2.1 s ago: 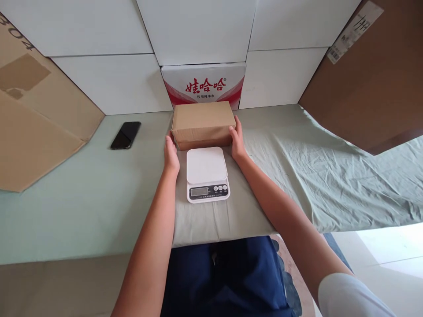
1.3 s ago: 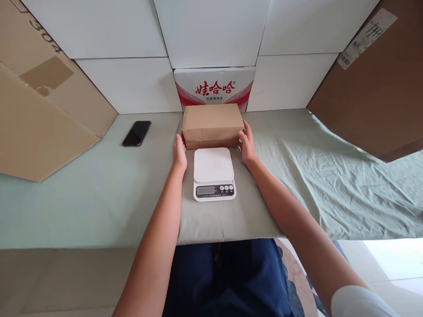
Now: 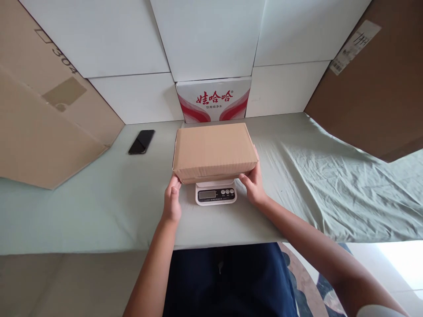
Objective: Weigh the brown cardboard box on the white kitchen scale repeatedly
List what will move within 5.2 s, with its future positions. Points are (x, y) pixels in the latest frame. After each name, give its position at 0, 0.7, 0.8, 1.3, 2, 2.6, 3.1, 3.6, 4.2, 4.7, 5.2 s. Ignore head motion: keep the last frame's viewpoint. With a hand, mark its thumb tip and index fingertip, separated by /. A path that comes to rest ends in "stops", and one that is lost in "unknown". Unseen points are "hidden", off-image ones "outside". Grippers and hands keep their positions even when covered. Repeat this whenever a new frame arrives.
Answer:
small brown cardboard box: (215, 152) (214, 154) (214, 154) (214, 154) (214, 154) (214, 154) (216, 133) (210, 134) (212, 133) stops
left hand: (172, 186)/(183, 166) (165, 184)/(171, 161) (163, 184)/(168, 161) (167, 183)/(172, 160) (167, 183)/(174, 160) (171, 184)/(179, 162) (162, 157)/(183, 140) (173, 140)/(186, 136) (159, 142)/(171, 137) (176, 139)/(185, 138) (182, 140)/(192, 140)
right hand: (239, 173)/(251, 146) (263, 162)/(269, 141) (268, 157)/(270, 141) (265, 153)/(262, 144) (263, 152)/(257, 147) (257, 165)/(252, 149) (242, 148)/(244, 134) (230, 140)/(232, 133) (242, 136)/(242, 128) (240, 138)/(239, 127) (236, 141)/(232, 133)

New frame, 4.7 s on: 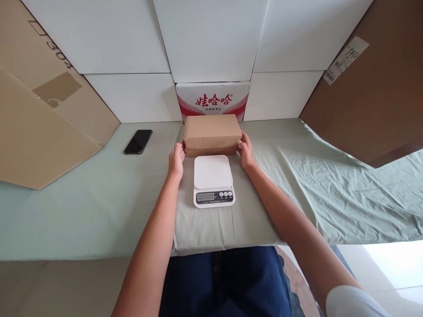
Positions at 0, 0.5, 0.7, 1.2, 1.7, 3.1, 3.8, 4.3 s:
small brown cardboard box: (212, 135) (213, 135) (212, 132) (213, 128) (215, 150) (213, 154) (213, 154) (219, 148)
left hand: (174, 140)/(183, 139) (181, 141)/(190, 142) (182, 141)/(190, 142) (176, 152)/(186, 145) (172, 186)/(180, 166) (171, 185)/(177, 166) (172, 186)/(179, 167) (176, 176)/(184, 158)
right hand: (239, 141)/(238, 130) (235, 144)/(231, 136) (232, 146)/(230, 133) (233, 155)/(242, 131) unknown

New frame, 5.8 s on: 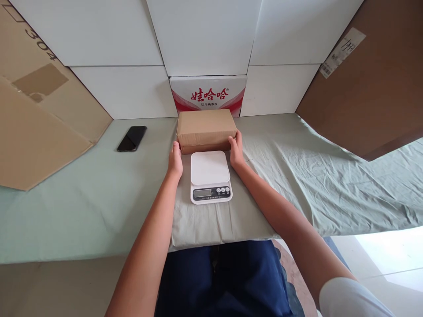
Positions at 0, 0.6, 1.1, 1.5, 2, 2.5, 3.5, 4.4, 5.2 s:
small brown cardboard box: (206, 131) (206, 131) (207, 124) (208, 142) (208, 152) stops
left hand: (174, 140)/(183, 135) (173, 141)/(183, 135) (173, 143)/(180, 133) (166, 181)/(176, 156) (165, 189)/(175, 164) (151, 188)/(160, 162) (162, 190)/(175, 168) (157, 190)/(167, 165) (164, 192)/(170, 166)
right hand: (230, 135)/(231, 130) (230, 136)/(230, 130) (228, 142)/(236, 123) (238, 165)/(242, 140) (243, 175)/(247, 150) (265, 155)/(263, 143) (252, 162)/(242, 149) (263, 156)/(252, 147) (244, 173)/(243, 150)

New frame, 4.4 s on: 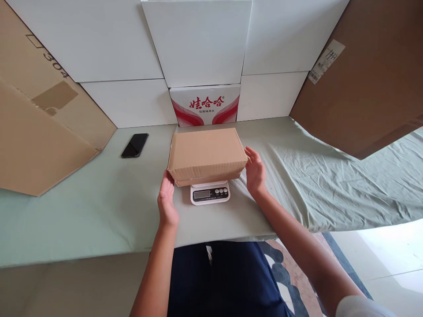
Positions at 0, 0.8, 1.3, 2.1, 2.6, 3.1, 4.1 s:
small brown cardboard box: (207, 157) (207, 156) (204, 130) (203, 137) (205, 136) (205, 134) (204, 156)
left hand: (159, 192)/(168, 169) (165, 193)/(171, 170) (171, 142)/(178, 137) (156, 146)/(164, 142) (174, 144)/(184, 142) (177, 146)/(185, 146) (165, 184)/(175, 169)
right hand: (257, 157)/(246, 150) (239, 174)/(238, 153) (222, 137)/(230, 120) (237, 137)/(239, 129) (228, 141)/(226, 132) (224, 143)/(226, 127) (230, 177)/(236, 150)

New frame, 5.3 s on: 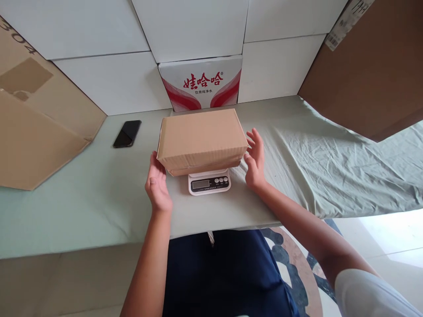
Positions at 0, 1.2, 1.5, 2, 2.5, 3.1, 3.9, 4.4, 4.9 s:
small brown cardboard box: (202, 142) (202, 142) (198, 116) (202, 120) (201, 121) (201, 121) (202, 116) (209, 135) (206, 142)
left hand: (155, 177)/(161, 154) (151, 179)/(167, 157) (138, 146)/(159, 127) (163, 127)/(178, 126) (161, 127)/(178, 127) (163, 129)/(176, 128) (168, 130)/(179, 128) (167, 164)/(180, 148) (163, 174)/(177, 157)
right hand: (242, 156)/(248, 131) (235, 155)/(233, 133) (232, 134)/(232, 115) (223, 128)/(224, 113) (225, 132)/(225, 115) (223, 132)/(223, 119) (220, 137)/(228, 118) (230, 160)/(244, 129) (228, 169)/(241, 136)

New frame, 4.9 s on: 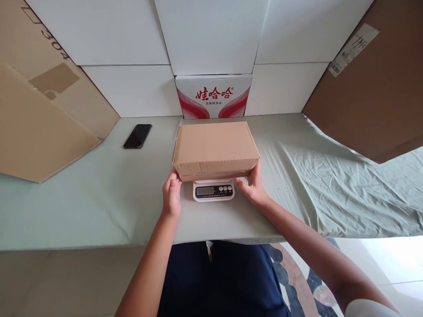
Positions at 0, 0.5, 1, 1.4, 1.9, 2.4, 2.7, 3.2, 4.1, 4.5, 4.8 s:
small brown cardboard box: (215, 151) (216, 151) (215, 151) (215, 151) (216, 145) (208, 127) (211, 130) (210, 130) (211, 128) (214, 137) (215, 150)
left hand: (172, 177)/(185, 162) (162, 176)/(174, 157) (151, 173)/(166, 156) (156, 176)/(175, 156) (163, 164)/(182, 149) (169, 138)/(185, 133) (172, 136)/(187, 133) (164, 138)/(178, 133) (176, 138)/(188, 135) (172, 178)/(183, 155) (171, 192)/(181, 165)
right hand: (235, 178)/(248, 148) (247, 170)/(256, 146) (261, 153)/(261, 144) (262, 155)/(258, 145) (246, 159)/(249, 138) (228, 139)/(235, 121) (232, 137)/(233, 124) (234, 138)/(238, 127) (230, 141)/(231, 127) (239, 166)/(244, 143) (243, 179)/(246, 154)

